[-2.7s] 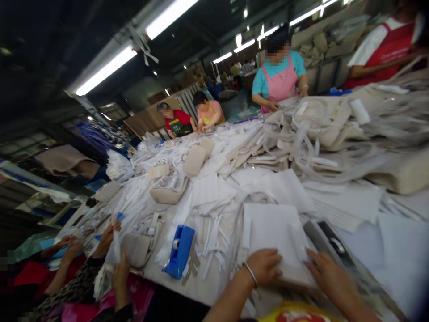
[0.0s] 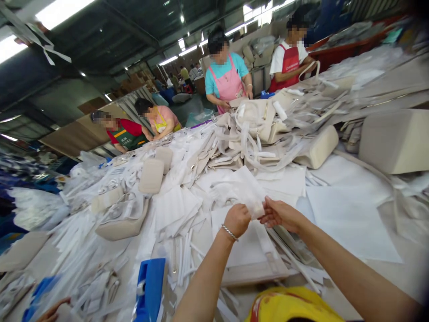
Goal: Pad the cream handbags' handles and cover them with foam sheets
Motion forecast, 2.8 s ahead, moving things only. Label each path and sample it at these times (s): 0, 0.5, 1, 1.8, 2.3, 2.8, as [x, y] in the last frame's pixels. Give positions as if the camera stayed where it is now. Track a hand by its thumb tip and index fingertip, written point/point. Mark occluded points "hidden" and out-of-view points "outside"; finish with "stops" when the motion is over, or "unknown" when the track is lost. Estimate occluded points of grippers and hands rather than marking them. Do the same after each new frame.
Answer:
foam-wrapped cream handbag strap: [255, 209] [304, 290] [301, 247] [307, 251] [284, 251] [293, 260]
left hand: [255, 216]/[258, 215] [261, 242]/[269, 236] [238, 209]/[242, 214] [249, 214]/[244, 217] [240, 212]/[240, 216] [238, 213]/[244, 207]
right hand: [264, 201]/[258, 210] [283, 280]/[283, 283] [286, 281]/[286, 288] [297, 288]/[294, 297] [277, 269]/[278, 276] [286, 276]/[285, 280]

